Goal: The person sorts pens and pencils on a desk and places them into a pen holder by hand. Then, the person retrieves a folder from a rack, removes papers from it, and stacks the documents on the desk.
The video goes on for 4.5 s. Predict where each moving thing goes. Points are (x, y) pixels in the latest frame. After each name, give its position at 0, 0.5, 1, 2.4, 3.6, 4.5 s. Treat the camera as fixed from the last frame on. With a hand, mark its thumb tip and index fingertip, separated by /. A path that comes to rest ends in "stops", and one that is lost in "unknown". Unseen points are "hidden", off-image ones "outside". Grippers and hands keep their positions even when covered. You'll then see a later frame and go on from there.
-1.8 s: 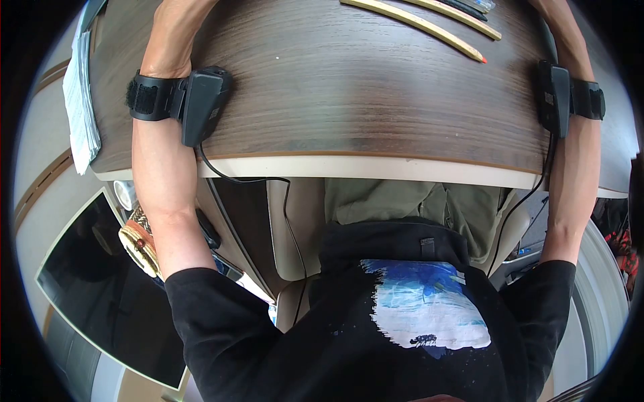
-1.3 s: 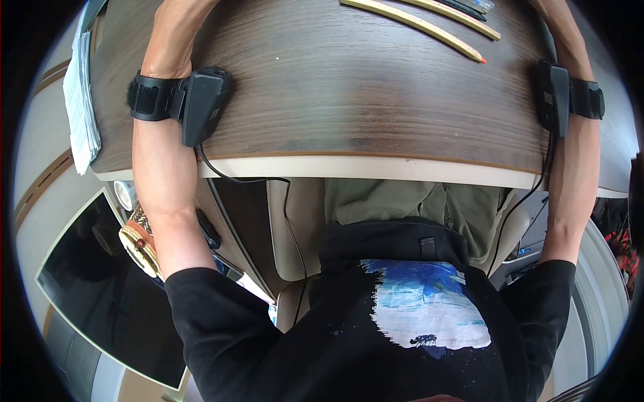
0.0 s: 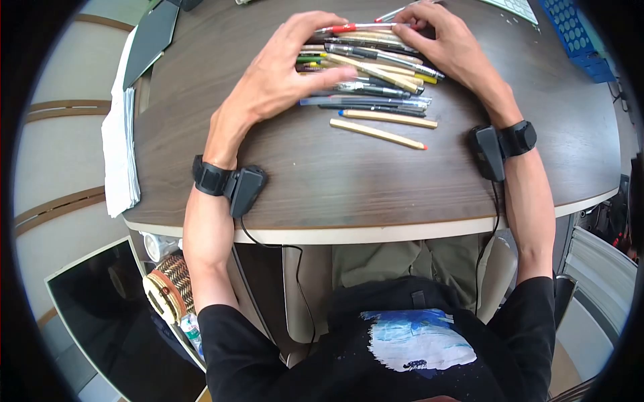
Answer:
clear pen with red cap: (362, 26) (376, 28) (387, 42) outside outside outside
white pen with red ends: (399, 11) (399, 11) (399, 11) (414, 3) (430, 0) hidden
bunch of three wooden pencils: (370, 36) (370, 36) hidden (376, 45) (391, 41) (392, 44)
green pencil: (310, 59) (304, 60) (303, 65) (298, 67) hidden hidden
wooden pencil with red tip: (379, 134) (386, 126) (386, 117) (384, 115) (399, 116) (405, 116)
wooden pencil with blue tip: (388, 118) (387, 117) (386, 116) (384, 118) (410, 118) (430, 121)
left hand: (352, 78)/(343, 27) (351, 128)/(369, 44) (346, 119)/(369, 40) (345, 120)/(359, 49) stops
right hand: (397, 28)/(401, 21) (391, 36)/(389, 23) (376, 49)/(379, 41) (407, 18)/(405, 10) (427, 14)/outside (456, 4)/outside

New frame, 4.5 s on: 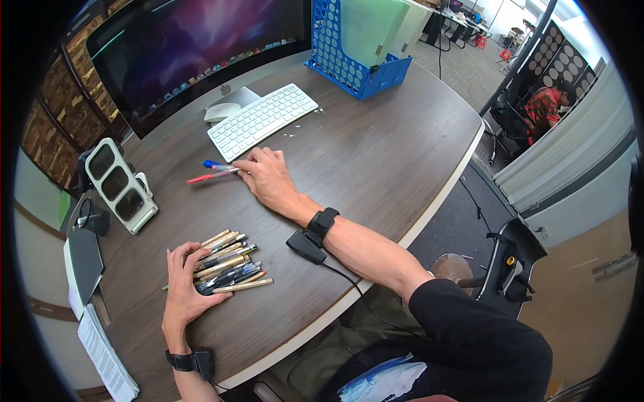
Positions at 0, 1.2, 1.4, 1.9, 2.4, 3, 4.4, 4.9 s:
bunch of three wooden pencils: (219, 240) (194, 248) (196, 249) (191, 247) (168, 254) (143, 257) (138, 278) (138, 278)
pair of black pencils: hidden (198, 265) (198, 265) (198, 265) (198, 265) (184, 268) (182, 228) (185, 226)
wooden pencil with red tip: (245, 280) (230, 291) stops
wooden pencil with blue tip: (243, 286) (212, 312) stops
pile of pens and pencils: (224, 267) (216, 277) (217, 277) (213, 282) stops
left hand: (225, 298)/(206, 253) (226, 296)/(202, 254) (226, 297)/(203, 256) (203, 269)/(197, 252) (175, 257)/(177, 249) (162, 256)/(157, 254) (195, 268)/(193, 260) (191, 262)/(190, 260)
right hand: (242, 175)/(237, 169) (221, 231)/(221, 219) (223, 238)/(220, 223) (222, 232)/(214, 218) (219, 232)/(219, 227) (225, 244)/(227, 236) (220, 230)/(223, 219) (226, 253)/(237, 237)

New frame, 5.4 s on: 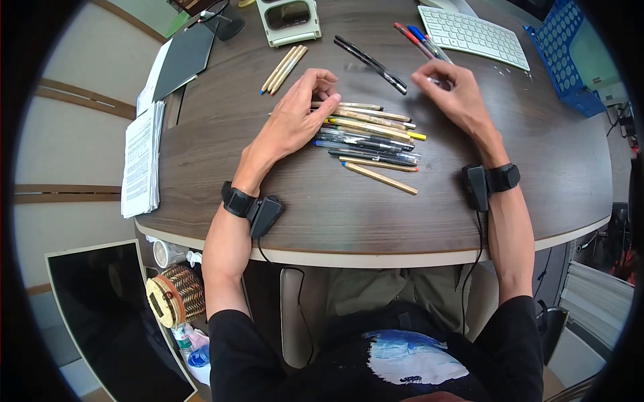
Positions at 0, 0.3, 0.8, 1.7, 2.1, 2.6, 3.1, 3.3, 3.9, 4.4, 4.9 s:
clear pen with black cap: (396, 74) (415, 58) (408, 57) (408, 57) (408, 57) (408, 57) (408, 57) (408, 57) (427, 56) (409, 54) (409, 54)
wooden pencil with dark tip: (352, 106) (349, 105) (345, 96) (306, 69) stops
wooden pencil: (376, 114) (376, 114) (370, 111) (365, 101) (343, 86) (307, 72) stops
black and white pencil: hidden hidden hidden (364, 111) (360, 111) (355, 107) (368, 74) (366, 74) (372, 79) (365, 73) (375, 67)
left hand: (337, 98)/(333, 86) (327, 106)/(334, 91) (328, 101)/(328, 90) (337, 106)/(340, 96) (321, 97)/(319, 91) (305, 94)/(300, 88) (297, 92)/(300, 84) (296, 90)/(300, 79) (298, 90)/(299, 77) (302, 88)/(305, 76) (331, 111)/(344, 112)
right hand: (414, 82)/(418, 81) (427, 69)/(436, 66) (396, 113)/(404, 108) (392, 106)/(397, 100) (393, 114)/(401, 109) (402, 114)/(407, 110) (401, 103)/(413, 99) (400, 99)/(409, 96) (426, 72)/(427, 67) (401, 96)/(400, 85) (403, 93)/(405, 83)

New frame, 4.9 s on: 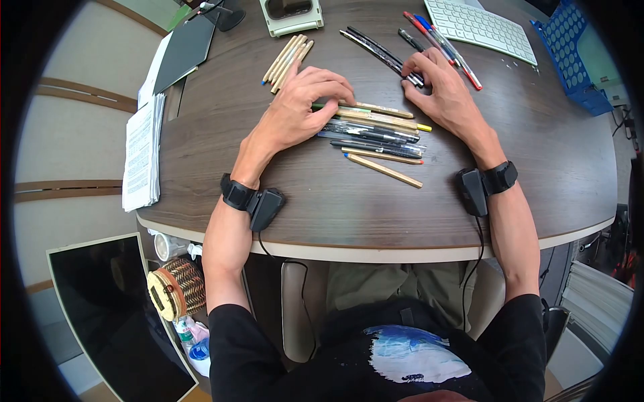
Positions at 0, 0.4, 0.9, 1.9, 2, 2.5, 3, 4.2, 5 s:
wooden pencil: (377, 108) (345, 75) (313, 57) stops
green pencil: (322, 106) (322, 106) (322, 106) (344, 79) (349, 80) (367, 85) (379, 57) stops
yellow pencil: (381, 119) (381, 119) (381, 119) (381, 119) (381, 119) (381, 119) (382, 118) (381, 100) (390, 65)
left hand: (333, 100)/(346, 102) (317, 88)/(321, 89) (302, 81)/(306, 76) (319, 92)/(327, 87) (322, 94)/(330, 88) (327, 97)/(338, 92) (333, 106)/(344, 106) (333, 102)/(343, 100) (343, 104)/(349, 95)
right hand: (408, 83)/(410, 73) (409, 79)/(412, 70) (405, 84)/(408, 72) (405, 83)/(400, 68) (402, 84)/(397, 67) (401, 88)/(403, 78) (409, 82)/(413, 73) (398, 91)/(408, 77) (412, 84)/(414, 74)

